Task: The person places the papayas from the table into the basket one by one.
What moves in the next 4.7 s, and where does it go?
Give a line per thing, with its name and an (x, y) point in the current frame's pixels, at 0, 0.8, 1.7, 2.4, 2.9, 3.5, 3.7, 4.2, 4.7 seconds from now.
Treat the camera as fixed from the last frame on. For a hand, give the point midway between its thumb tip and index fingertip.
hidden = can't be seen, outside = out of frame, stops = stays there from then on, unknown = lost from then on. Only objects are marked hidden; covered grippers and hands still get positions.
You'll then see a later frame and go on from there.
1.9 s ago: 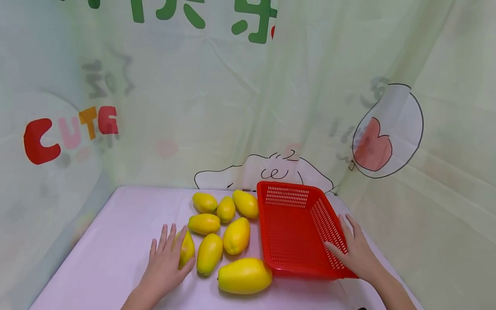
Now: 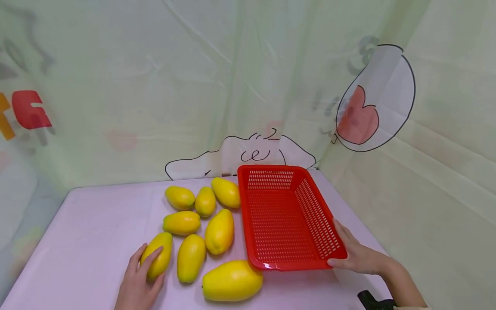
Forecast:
yellow-green papaya: (157, 255) (153, 236) (191, 191) (216, 194) (224, 203) (237, 210) (241, 214) (248, 220) (257, 228)
left hand: (176, 260) (173, 243) (212, 200) (235, 201) (244, 210) (255, 217) (260, 221) (267, 227) (275, 234)

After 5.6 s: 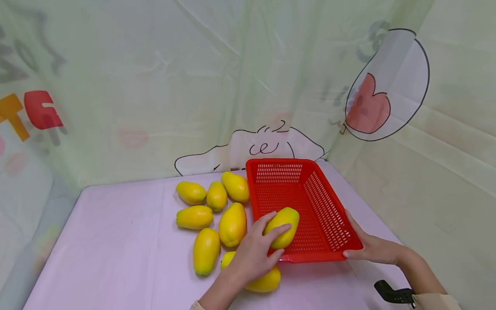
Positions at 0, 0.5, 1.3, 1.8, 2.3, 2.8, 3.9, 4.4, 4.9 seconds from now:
yellow-green papaya: (281, 227) (282, 230) (281, 235) (280, 237) (287, 238) (288, 238) (284, 233) stops
left hand: (299, 237) (298, 237) (297, 239) (298, 237) (297, 243) (296, 243) (256, 208) (206, 192) (195, 209)

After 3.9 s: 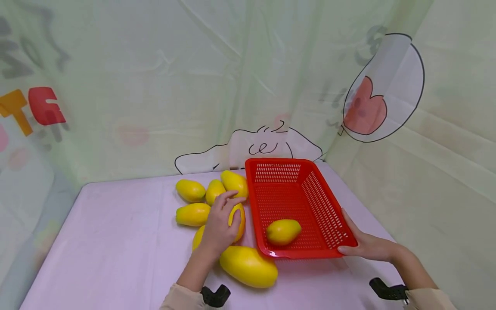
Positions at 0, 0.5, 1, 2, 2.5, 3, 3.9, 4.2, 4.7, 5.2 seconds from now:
left hand: (254, 205) (206, 189) (195, 207) (209, 216) (211, 215) (213, 214) (207, 210) (208, 209) (209, 208) (207, 205)

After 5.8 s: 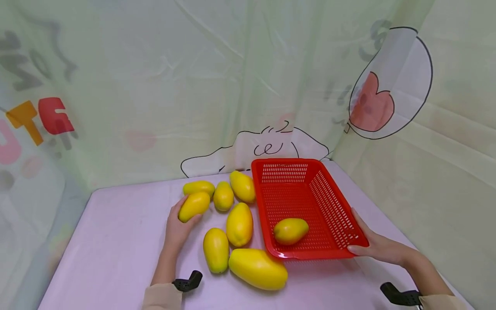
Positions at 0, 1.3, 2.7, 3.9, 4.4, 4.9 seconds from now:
slender yellow papaya: (194, 206) (185, 200) (189, 199) (198, 197) (201, 196) (203, 196)
left hand: (206, 204) (189, 195) (196, 193) (203, 191) (204, 190) (207, 189)

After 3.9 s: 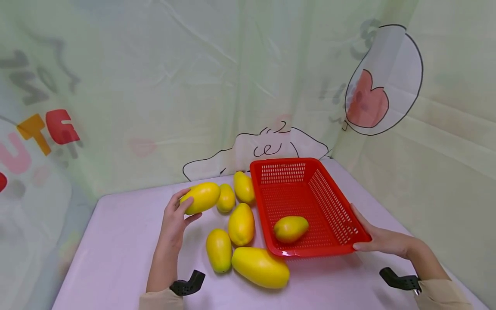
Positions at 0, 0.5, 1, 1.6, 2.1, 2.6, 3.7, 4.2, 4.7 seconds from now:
slender yellow papaya: (199, 198) (202, 197) (204, 197) (207, 197) (217, 201) (219, 201) (227, 203) (228, 206) (243, 213)
left hand: (204, 193) (205, 191) (208, 190) (211, 191) (222, 193) (224, 192) (232, 194) (234, 197) (248, 203)
right hand: (363, 222) (363, 223) (364, 222) (363, 222) (362, 221) (356, 221) (354, 222) (354, 225) (354, 226)

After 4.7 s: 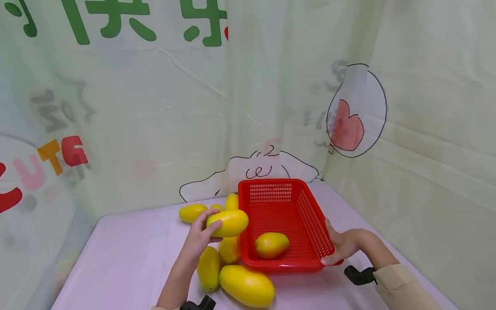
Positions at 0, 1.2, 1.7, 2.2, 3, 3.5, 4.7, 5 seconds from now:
slender yellow papaya: (227, 223) (248, 231) (259, 241) (261, 246) (270, 247) stops
left hand: (233, 215) (254, 227) (271, 241) (276, 244) (274, 248) (213, 209) (204, 229) (205, 226)

